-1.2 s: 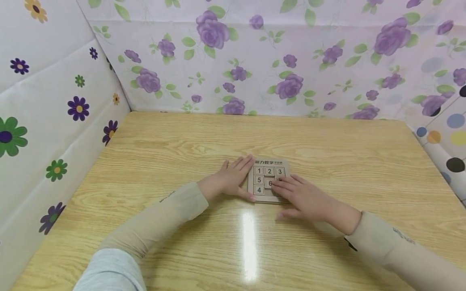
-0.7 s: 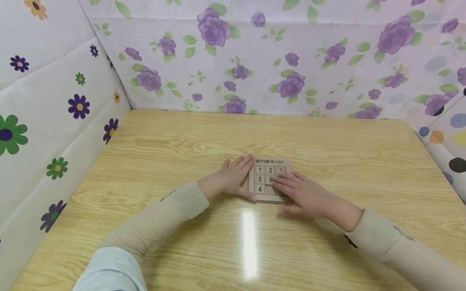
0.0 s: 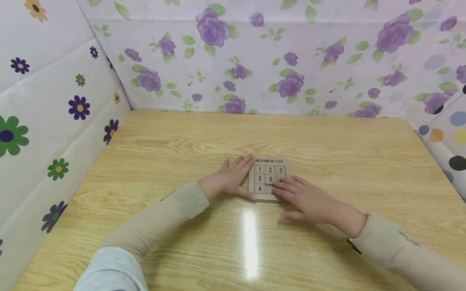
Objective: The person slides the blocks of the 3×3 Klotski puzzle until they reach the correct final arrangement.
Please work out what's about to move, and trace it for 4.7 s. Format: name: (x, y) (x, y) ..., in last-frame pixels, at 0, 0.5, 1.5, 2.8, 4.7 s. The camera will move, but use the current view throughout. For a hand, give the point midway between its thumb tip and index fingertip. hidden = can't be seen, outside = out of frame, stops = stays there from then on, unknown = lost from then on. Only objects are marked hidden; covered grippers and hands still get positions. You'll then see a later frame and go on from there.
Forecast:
wooden number 7 tile: hidden (281, 189) (270, 190) stops
wooden number 8 tile: (281, 179) (281, 179) (280, 179) (282, 190) hidden
right hand: (272, 201) (279, 203) (272, 197) (279, 203) (264, 193)

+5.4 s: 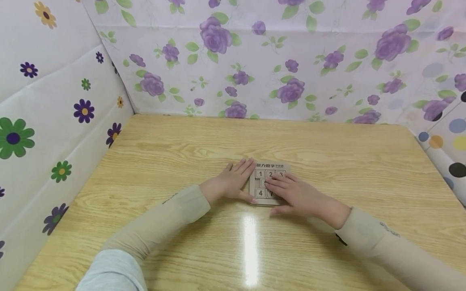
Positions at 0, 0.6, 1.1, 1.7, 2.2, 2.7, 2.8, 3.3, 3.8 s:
wooden number 7 tile: (271, 194) (271, 194) hidden hidden hidden (269, 193) (267, 193) (261, 193) (260, 192)
wooden number 4 tile: (261, 193) (261, 193) (260, 193) (260, 183) stops
right hand: (265, 196) (268, 199) (260, 208) (259, 198) (265, 203) (268, 207) (266, 207) (259, 207) unknown

